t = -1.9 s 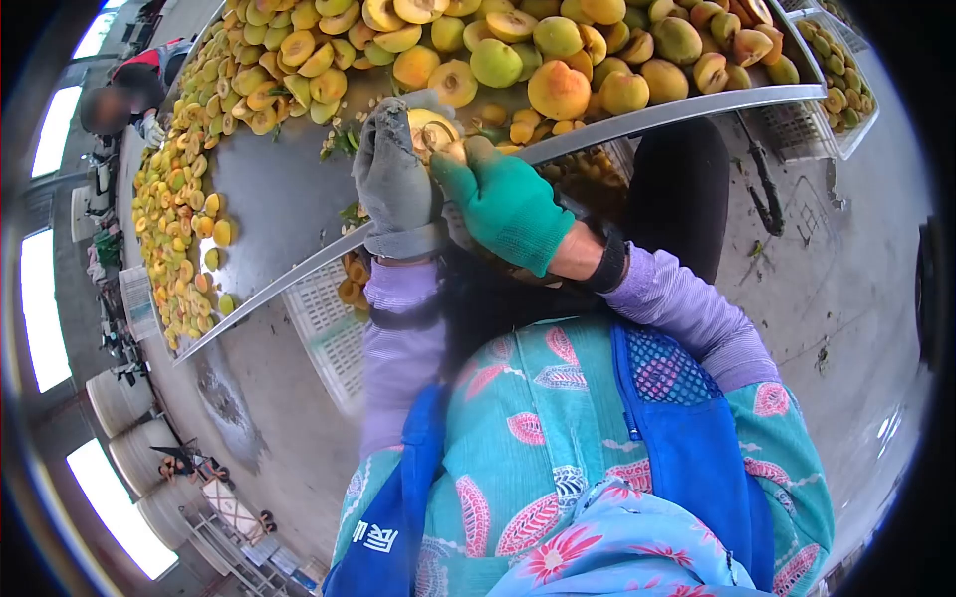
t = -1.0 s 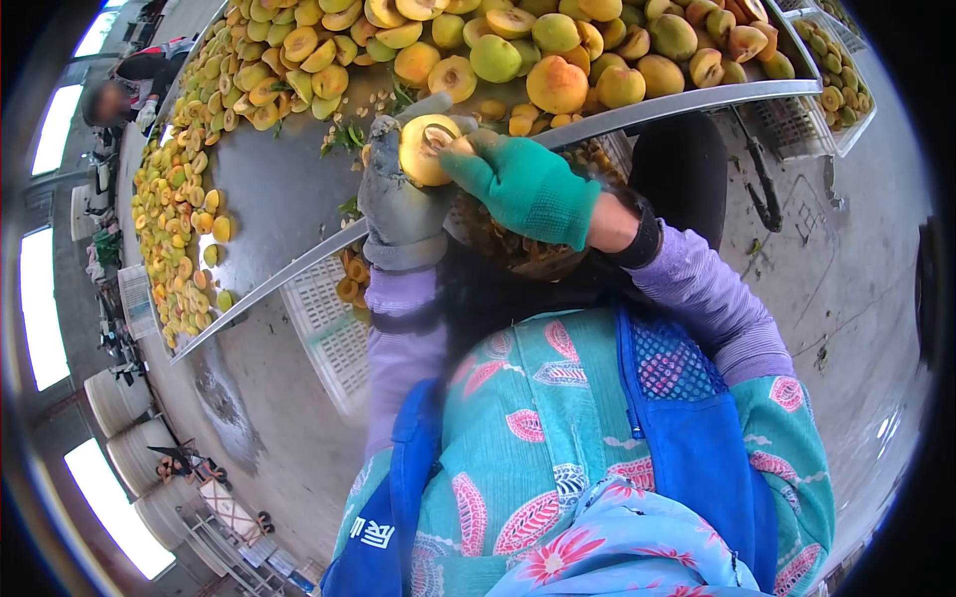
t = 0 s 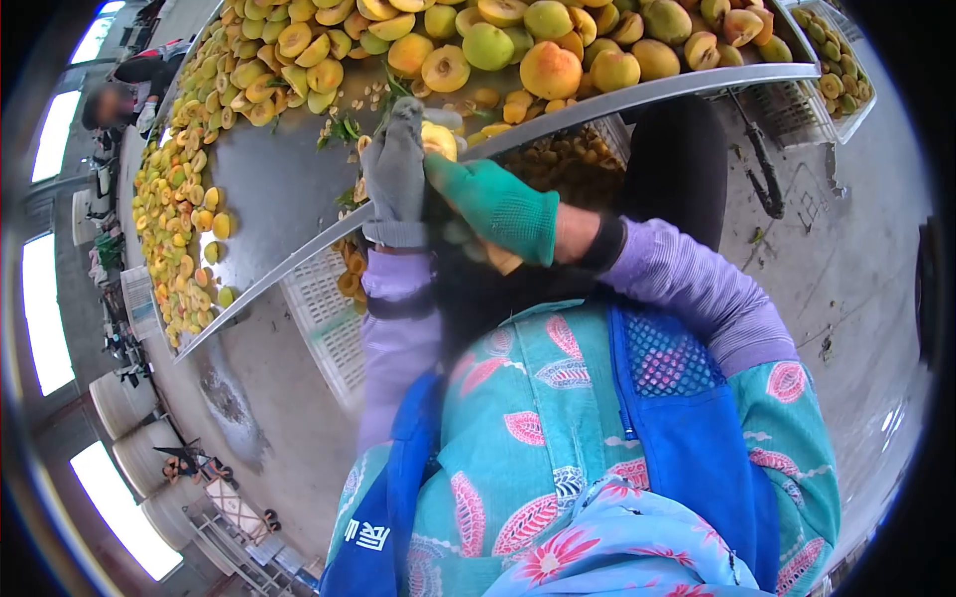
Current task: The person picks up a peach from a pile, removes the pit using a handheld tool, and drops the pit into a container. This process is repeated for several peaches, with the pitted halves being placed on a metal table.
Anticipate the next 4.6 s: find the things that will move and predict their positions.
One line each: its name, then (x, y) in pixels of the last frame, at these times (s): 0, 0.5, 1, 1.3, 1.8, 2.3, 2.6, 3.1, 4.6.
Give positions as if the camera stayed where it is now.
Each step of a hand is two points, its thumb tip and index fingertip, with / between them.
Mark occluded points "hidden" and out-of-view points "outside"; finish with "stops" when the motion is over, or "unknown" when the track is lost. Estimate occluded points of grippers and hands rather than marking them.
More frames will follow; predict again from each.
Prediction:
wooden-handled pitting tool: (481, 231) (481, 240) (500, 133) (507, 96) (464, 78) (464, 78) outside outside (430, 183)
yellow peach half: (436, 143) (311, 264) hidden hidden hidden hidden hidden hidden hidden
left hand: (404, 103)/(446, 121) (287, 245)/(297, 233) (448, 139)/(442, 144) (453, 129)/(430, 107) (431, 139)/(407, 108) (484, 145)/(466, 106) (360, 23)/(350, 5) outside (337, 177)/(369, 148)
right hand: (427, 156)/(437, 207) (440, 184)/(448, 239) (484, 107)/(480, 100) (469, 60)/(459, 49) (457, 109)/(472, 103) (441, 75)/(467, 99) outside outside (424, 202)/(446, 180)

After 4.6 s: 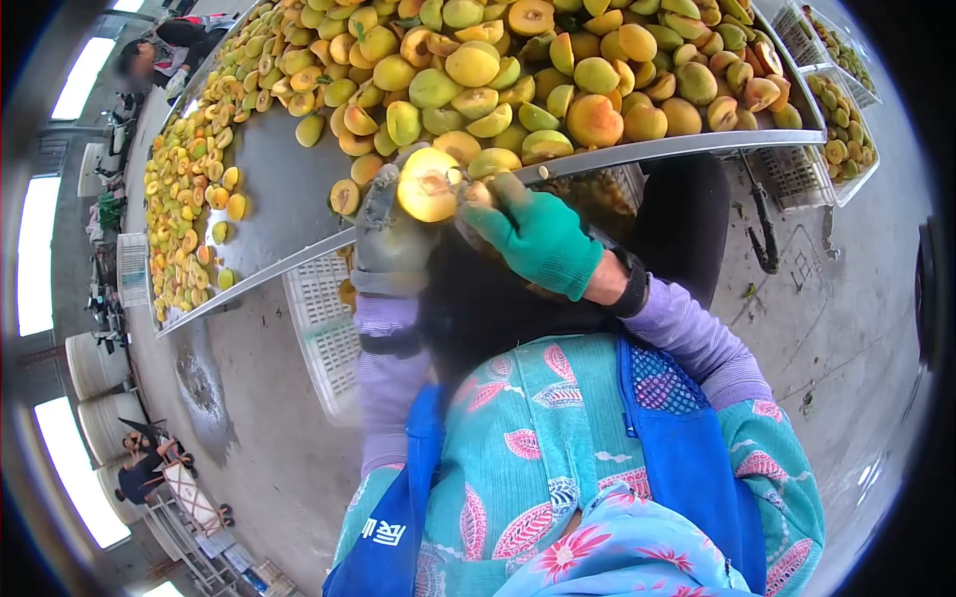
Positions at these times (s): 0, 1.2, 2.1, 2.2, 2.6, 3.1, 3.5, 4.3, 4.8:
wooden-handled pitting tool: (478, 196) (502, 186) (505, 262) (496, 273) (486, 316) (523, 276) (532, 217) (457, 187) (482, 191)
yellow peach half: (429, 184) (483, 173) (480, 191) (470, 196) (446, 232) hidden hidden hidden hidden
orange-yellow peach half: (367, 169) (367, 169) (367, 169) (367, 169) (367, 169) (367, 169) (387, 191) (426, 179) (467, 173)
left hand: (392, 173)/(422, 154) (452, 140)/(478, 128) (454, 151)/(488, 162) (436, 156)/(482, 169) (392, 199)/(458, 189) (350, 221)/(343, 222) (398, 196)/(375, 198) (397, 160)/(424, 148) (437, 143)/(462, 137)
right hand: (473, 211)/(491, 196) (493, 203)/(514, 192) (479, 210)/(477, 255) (471, 217)/(473, 266) (452, 270)/(458, 315) (501, 230)/(501, 263) (517, 163)/(508, 198) (453, 203)/(475, 200) (471, 199)/(486, 210)

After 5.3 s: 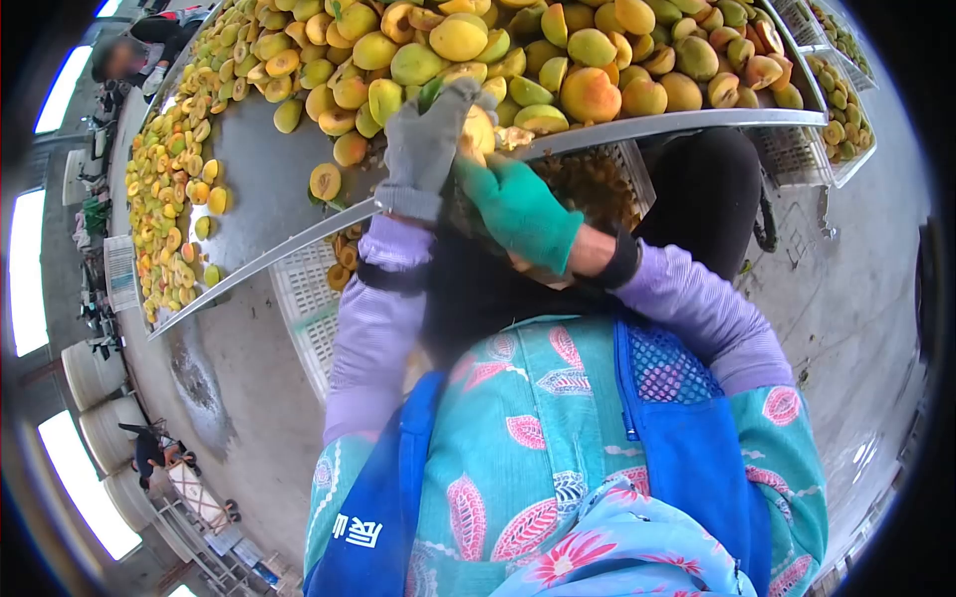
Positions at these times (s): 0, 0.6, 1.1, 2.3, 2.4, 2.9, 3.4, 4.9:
wooden-handled pitting tool: (478, 167) (481, 211) (510, 254) (470, 234) (475, 234) (482, 211) (503, 221) (483, 200)
orange-yellow peach half: (475, 134) (423, 131) hidden hidden hidden hidden hidden hidden
yellow peach half: (326, 182) (326, 182) (319, 169) (450, 159) (457, 155) (393, 166) hidden hidden
orange peach half: (351, 148) (351, 148) (351, 148) (351, 148) (351, 148) (350, 143) (349, 139) (457, 128)
left hand: (459, 77)/(475, 90) (374, 115)/(414, 109) (335, 159)/(323, 154) (417, 105)/(453, 117) (437, 106)/(465, 128) (360, 139)/(397, 130) (357, 131)/(348, 132) (436, 92)/(482, 115)
right hand: (452, 151)/(457, 192) (460, 162)/(458, 213) (479, 212)/(485, 238) (438, 177)/(429, 209) (444, 173)/(435, 208) (460, 157)/(460, 210) (473, 161)/(472, 203) (457, 140)/(452, 189)

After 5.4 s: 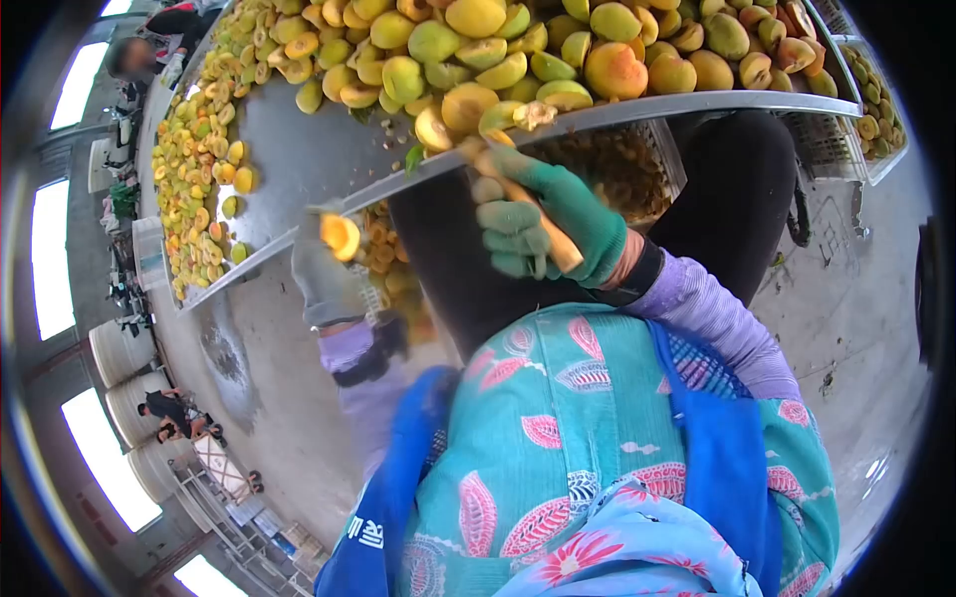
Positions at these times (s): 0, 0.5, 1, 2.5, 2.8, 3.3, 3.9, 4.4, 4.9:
wooden-handled pitting tool: (521, 200) (532, 205) (465, 139) (521, 211) (526, 199) (521, 213) (493, 144) (468, 152) (484, 165)
yellow peach half: (358, 96) (364, 89) (438, 129) (507, 126) (508, 122) hidden hidden hidden hidden
yellow peach half: (432, 128) (432, 128) hidden hidden hidden (428, 120) (445, 135) (450, 132) (466, 143)
left hand: (323, 206)/(341, 196) (338, 88)/(365, 78) (418, 108)/(436, 90) (473, 74)/(507, 94) (490, 71)/(523, 93) (438, 141)/(420, 113) (441, 129)/(445, 95) (417, 121)/(443, 98) (437, 128)/(458, 111)
right hand: (496, 153)/(503, 187) (504, 147)/(501, 186) (447, 150)/(475, 144) (485, 145)/(491, 193) (491, 131)/(494, 185) (492, 169)/(502, 198) (474, 164)/(487, 165) (454, 165)/(475, 171) (462, 165)/(464, 192)

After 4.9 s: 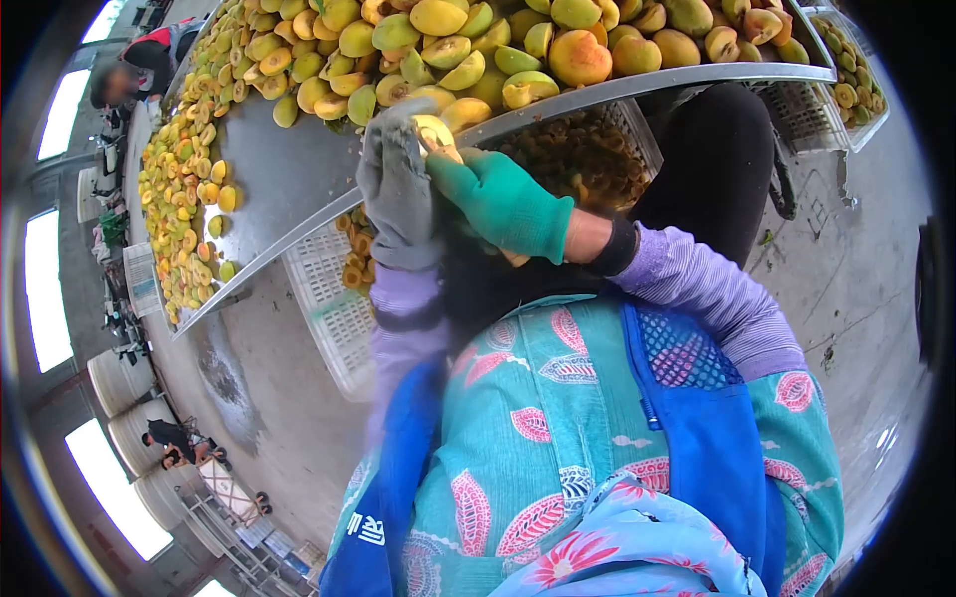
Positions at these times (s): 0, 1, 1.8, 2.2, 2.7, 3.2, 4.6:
wooden-handled pitting tool: (451, 158) (479, 204) (508, 189) (496, 181) (444, 124) (454, 131) (457, 122)
yellow peach half: (433, 139) (440, 116) (320, 207) hidden hidden hidden hidden
yellow-green peach half: (361, 104) (361, 104) (361, 104) (356, 81) (427, 109) (437, 108) hidden
yellow peach half: hidden hidden hidden hidden (355, 90) (355, 90) (378, 106)
left hand: (400, 125)/(422, 108) (410, 86)/(426, 80) (291, 184)/(324, 173) (373, 87)/(365, 76) (389, 86)/(416, 76) (397, 83)/(423, 74) (403, 126)/(384, 92)
right hand: (428, 159)/(435, 187) (432, 139)/(434, 188) (467, 133)/(480, 189) (464, 120)/(469, 165) (427, 133)/(452, 146) (432, 133)/(436, 156) (440, 125)/(454, 151)

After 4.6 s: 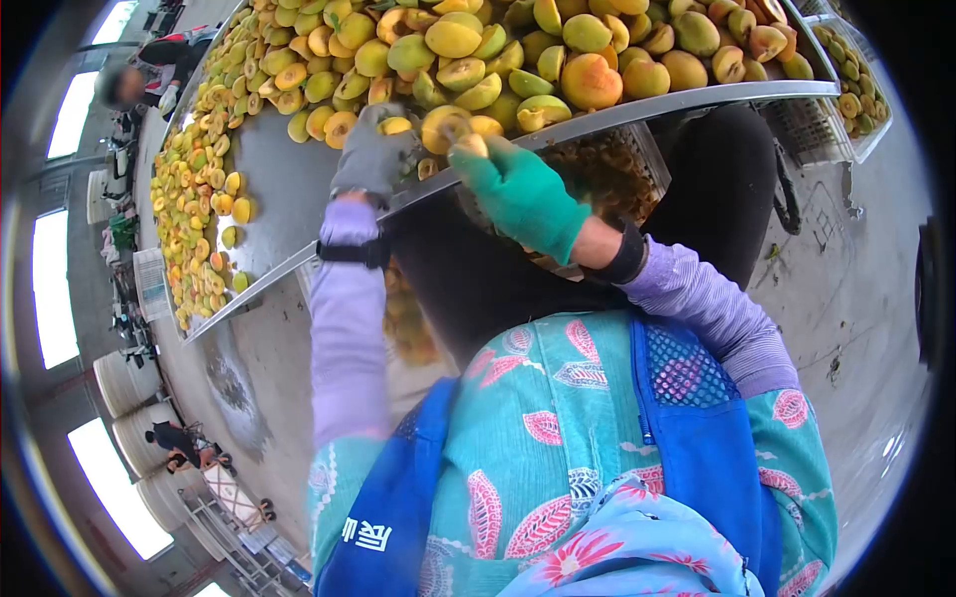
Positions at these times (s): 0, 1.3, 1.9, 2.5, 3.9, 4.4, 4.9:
wooden-handled pitting tool: (474, 148) (494, 208) (496, 189) (466, 145) (488, 195) (516, 218) (442, 137)
yellow peach half: (394, 127) (459, 143) (434, 119) hidden hidden hidden hidden
orange-yellow peach half: (341, 130) (341, 130) (341, 130) (362, 127) (459, 126) (344, 262) hidden
yellow peach half: (320, 122) (320, 122) (320, 122) (320, 122) (320, 122) (320, 122) (378, 111)
left hand: (420, 147)/(400, 113) (448, 125)/(458, 114) (409, 114)/(433, 112) (375, 122)/(359, 110) (430, 81)/(480, 108) (330, 224)/(326, 221) (386, 108)/(383, 79)
right hand: (458, 152)/(470, 175) (460, 170)/(461, 203) (451, 137)/(463, 185) (454, 153)/(470, 168) (457, 139)/(458, 190) (487, 172)/(487, 209) (429, 145)/(453, 157)

